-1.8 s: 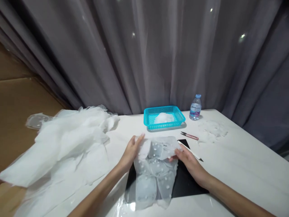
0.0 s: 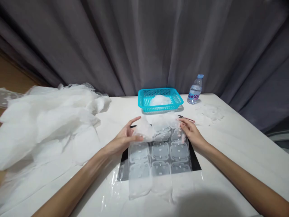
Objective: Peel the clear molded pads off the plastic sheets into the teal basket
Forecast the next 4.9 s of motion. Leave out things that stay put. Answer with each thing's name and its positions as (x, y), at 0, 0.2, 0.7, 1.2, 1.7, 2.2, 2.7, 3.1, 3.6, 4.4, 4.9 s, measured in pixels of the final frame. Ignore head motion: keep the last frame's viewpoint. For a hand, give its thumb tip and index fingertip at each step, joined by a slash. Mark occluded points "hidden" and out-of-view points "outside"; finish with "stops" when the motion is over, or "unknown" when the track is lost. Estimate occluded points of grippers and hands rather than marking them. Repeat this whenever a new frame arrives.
translucent plastic sheet of molded pads: (158, 154) (158, 156) (159, 156) (160, 156) (156, 160) (159, 162) (160, 161) (161, 162) (160, 160) (161, 161) (161, 164)
left hand: (143, 138)/(144, 122) (143, 140)/(145, 133) (147, 142)/(146, 127) (147, 143)/(144, 128) (153, 143)/(150, 136) (156, 147)/(158, 145) (165, 152)/(158, 144) (164, 151)/(158, 148) (166, 151)/(158, 151) (161, 149)/(160, 148) (161, 149)/(159, 152)
right hand: (179, 124)/(176, 121) (180, 123)/(177, 121) (184, 118)/(175, 126) (182, 129)/(186, 127) (162, 157)/(162, 149) (164, 149)/(164, 155) (163, 155)/(168, 155) (166, 152)/(171, 153) (165, 149)/(169, 152) (166, 148)/(166, 151) (167, 147)/(166, 149)

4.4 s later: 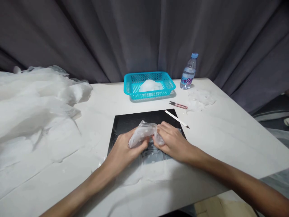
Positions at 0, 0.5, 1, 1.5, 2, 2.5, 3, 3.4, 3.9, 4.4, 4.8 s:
translucent plastic sheet of molded pads: (149, 152) (150, 155) (150, 153) (150, 155) (151, 154) (152, 153) (153, 151) (154, 151) (158, 145) (157, 135) (157, 140)
left hand: (149, 139)/(148, 139) (149, 139)/(148, 142) (151, 140)/(146, 144) (148, 143)/(147, 136) (156, 131)/(154, 132) (156, 131)/(151, 136) (157, 128)/(154, 133) (159, 132)/(155, 136) (143, 114)/(140, 119) (132, 93)/(132, 93) (151, 121)/(152, 118)
right hand: (154, 138)/(155, 141) (156, 137)/(155, 139) (156, 134)/(157, 137) (156, 135)/(155, 139) (157, 132)/(159, 135) (159, 133)/(162, 138) (161, 131)/(157, 131) (160, 133)/(162, 138) (176, 108)/(178, 117) (163, 93)/(162, 96) (158, 102)/(158, 103)

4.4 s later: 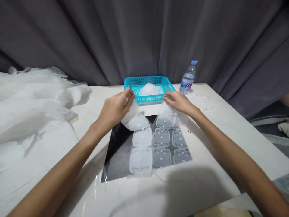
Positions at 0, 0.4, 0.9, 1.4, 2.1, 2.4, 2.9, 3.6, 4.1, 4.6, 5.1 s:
translucent plastic sheet of molded pads: (158, 140) (158, 145) (158, 145) (157, 146) (150, 150) (149, 151) (146, 150) (143, 152) stops
pink thread snips: hidden hidden hidden (177, 109) (169, 127) (167, 129) (151, 150) (142, 142) (140, 139) (137, 134) (140, 137)
left hand: (134, 97)/(133, 97) (152, 126)/(153, 122) (147, 132)/(145, 134) (143, 138)/(144, 135) (143, 144)/(135, 142) (137, 143)/(133, 139) (135, 143)/(143, 134) (135, 141)/(145, 129) (135, 141)/(146, 128) (135, 140)/(144, 125) (133, 142)/(143, 127)
right hand: (164, 97)/(164, 101) (159, 106)/(159, 107) (158, 105)/(156, 105) (179, 111)/(181, 109) (169, 129)/(175, 133) (166, 130)/(175, 133) (151, 151)/(150, 142) (143, 144)/(146, 144) (141, 142)/(143, 141) (142, 138)/(143, 134) (143, 140)/(147, 142)

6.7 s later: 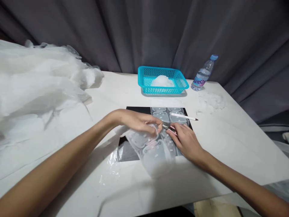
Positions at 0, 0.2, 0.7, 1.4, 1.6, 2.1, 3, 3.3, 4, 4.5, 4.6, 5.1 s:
translucent plastic sheet of molded pads: (160, 139) (160, 139) (163, 137) (159, 135) (158, 135) (160, 132) (164, 129) (171, 127) (171, 127) (172, 131) stops
pink thread snips: (169, 127) (170, 123) (177, 123) (160, 138) (163, 142) (156, 136) (152, 133) (159, 132) (172, 136) (166, 154) (164, 153) (159, 150)
left hand: (155, 139)/(156, 137) (153, 141)/(152, 140) (150, 146)/(149, 144) (145, 148)/(158, 135) (144, 150)/(160, 134) (147, 148)/(163, 128) (145, 146)/(160, 121) (135, 145)/(148, 130) (150, 147)/(159, 136) (151, 150)/(161, 134) (151, 150)/(161, 134) (148, 149)/(160, 132)
right hand: (168, 131)/(170, 129) (169, 127)/(171, 125) (174, 124)/(174, 119) (163, 146)/(161, 141) (163, 146)/(162, 136) (157, 142)/(159, 132) (155, 138)/(155, 131) (159, 136)/(162, 128) (173, 143)/(170, 132) (168, 165)/(167, 148) (167, 163)/(165, 148) (163, 154)/(161, 142)

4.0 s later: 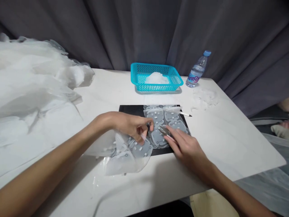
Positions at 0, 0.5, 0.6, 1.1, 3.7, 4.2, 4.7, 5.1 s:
translucent plastic sheet of molded pads: (164, 123) (166, 128) (166, 128) (165, 129) (164, 131) stops
translucent plastic strip of molded pads: (122, 152) (125, 152) (124, 152) (123, 152) (50, 144) (37, 135) (23, 126) (37, 106)
white pencil with black tip: (183, 113) (183, 113) (183, 113) (183, 113) (196, 117) (201, 115) stops
pink thread snips: (166, 133) (160, 152) (158, 151) (154, 148) (200, 113) (168, 117) (92, 120) (153, 108)
left hand: (144, 146)/(153, 134) (145, 149)/(156, 132) (145, 149)/(156, 132) (142, 147)/(154, 130) (31, 49)/(41, 66) unknown
right hand: (167, 140)/(165, 129) (163, 163)/(161, 146) (162, 161)/(160, 146) (157, 152)/(156, 140) (198, 119)/(201, 118) (164, 114)/(166, 119) (90, 127)/(97, 122) (138, 110)/(140, 106)

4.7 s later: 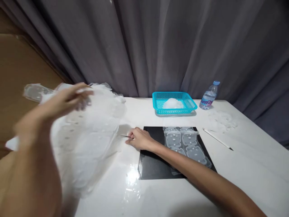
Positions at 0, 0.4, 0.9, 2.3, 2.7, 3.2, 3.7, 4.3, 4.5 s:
translucent plastic strip of molded pads: (88, 139) (96, 125) stops
pink thread snips: (127, 137) (176, 129) (194, 119) (196, 121) (200, 127) (199, 129) (197, 129) stops
single clear molded pad: hidden (160, 134) (171, 124) (173, 119) (176, 123) (178, 126) (178, 127) (178, 126) (175, 127)
left hand: (92, 99)/(94, 97) (142, 105)/(140, 103) (175, 125)/(169, 126) (174, 118)/(170, 114) (174, 126)/(179, 124) (177, 128)/(179, 125) (176, 126)/(177, 123) (174, 127)/(176, 125) (175, 129)/(177, 123)
right hand: (126, 143)/(130, 139) (165, 131)/(165, 127) (183, 120)/(181, 121) (185, 118)/(182, 116) (186, 122)/(183, 120) (186, 122)/(183, 118) (185, 124)/(183, 124) (185, 127)/(183, 123) (185, 126)/(184, 126)

